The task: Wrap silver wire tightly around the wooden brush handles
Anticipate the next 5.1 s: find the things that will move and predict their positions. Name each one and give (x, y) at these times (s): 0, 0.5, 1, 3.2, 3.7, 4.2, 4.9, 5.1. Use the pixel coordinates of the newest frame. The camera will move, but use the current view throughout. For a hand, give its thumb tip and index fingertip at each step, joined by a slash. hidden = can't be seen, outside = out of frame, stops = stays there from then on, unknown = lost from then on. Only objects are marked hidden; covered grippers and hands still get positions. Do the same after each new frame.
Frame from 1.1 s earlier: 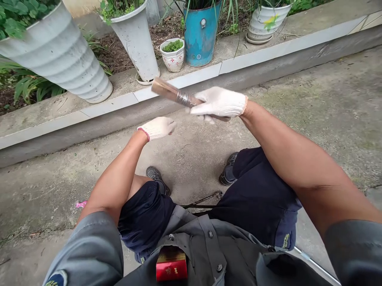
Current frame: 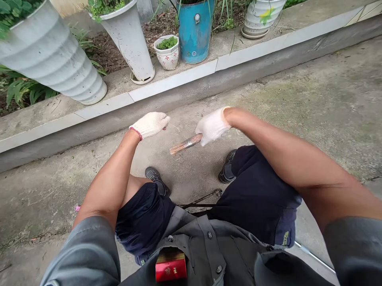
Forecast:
wire-wrapped wooden brush handle: (193, 141) (195, 79) (195, 121) hidden hidden (190, 137) (185, 139) (185, 134)
thin silver wire: (177, 130) (184, 90) hidden (169, 128) (178, 109) (176, 129) (169, 132) (170, 130)
left hand: (168, 120)/(164, 130) (175, 126)/(169, 136) (178, 125)/(171, 134) (163, 121)/(160, 130) (177, 128)/(170, 139) (168, 122)/(163, 132) (163, 121)/(160, 130) (171, 125)/(165, 136)
right hand: (204, 146)/(209, 141) (189, 93)/(195, 99) (203, 128)/(206, 124) unknown

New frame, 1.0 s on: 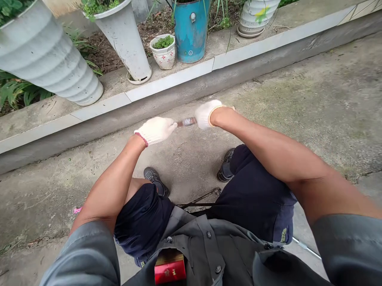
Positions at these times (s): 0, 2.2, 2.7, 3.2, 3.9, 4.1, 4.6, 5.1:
wire-wrapped wooden brush handle: (193, 121) hidden hidden (188, 137) (184, 139) (183, 134) (182, 119) (188, 101)
thin silver wire: hidden (167, 129) (176, 109) (174, 129) (167, 132) (168, 130) (170, 125) (177, 113)
left hand: (176, 125)/(169, 134) (161, 121)/(158, 131) (175, 128)/(168, 140) (166, 122)/(162, 132) (161, 121)/(158, 130) (169, 125)/(163, 136) (162, 126)/(159, 134) (176, 129)/(168, 141)

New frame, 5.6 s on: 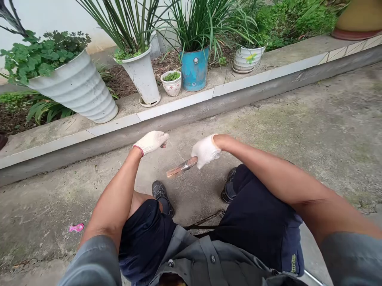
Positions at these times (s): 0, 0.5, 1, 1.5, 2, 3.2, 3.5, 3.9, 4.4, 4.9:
wire-wrapped wooden brush handle: (189, 164) (188, 113) (193, 151) (184, 138) (181, 128) (186, 138) (192, 151) (185, 120) (190, 125) (189, 158)
thin silver wire: (175, 151) (179, 125) (176, 133) (174, 142) (177, 138) (174, 142) (174, 136) (173, 128) (180, 135) (174, 148)
left hand: (169, 137)/(165, 146) (174, 148)/(168, 156) (173, 141)/(168, 151) (171, 146)/(167, 152) (178, 149)/(171, 158) (169, 145)/(165, 153) (173, 144)/(167, 153) (169, 144)/(165, 153) (179, 146)/(172, 156) (167, 140)/(164, 147)
right hand: (202, 169)/(203, 164) (185, 126)/(191, 128) (203, 155)/(203, 153) (184, 152)/(192, 148) (180, 152)/(183, 152) (187, 152)/(192, 149) (202, 156)/(203, 154) (183, 133)/(188, 133) (193, 135)/(198, 132) (195, 168)/(199, 163)

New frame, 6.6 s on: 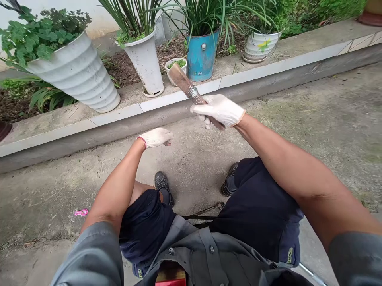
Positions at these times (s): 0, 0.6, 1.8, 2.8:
wire-wrapped wooden brush handle: (196, 97) (197, 111) (194, 102) (187, 136)
thin silver wire: (184, 108) (188, 124) (181, 113) (176, 131)
left hand: (173, 137)/(170, 144) (188, 141)/(180, 151) (173, 133)/(169, 140) (172, 128)/(168, 136)
right hand: (190, 111)/(194, 114) (199, 121)/(204, 121) (190, 116)/(196, 118) (190, 149)/(196, 144)

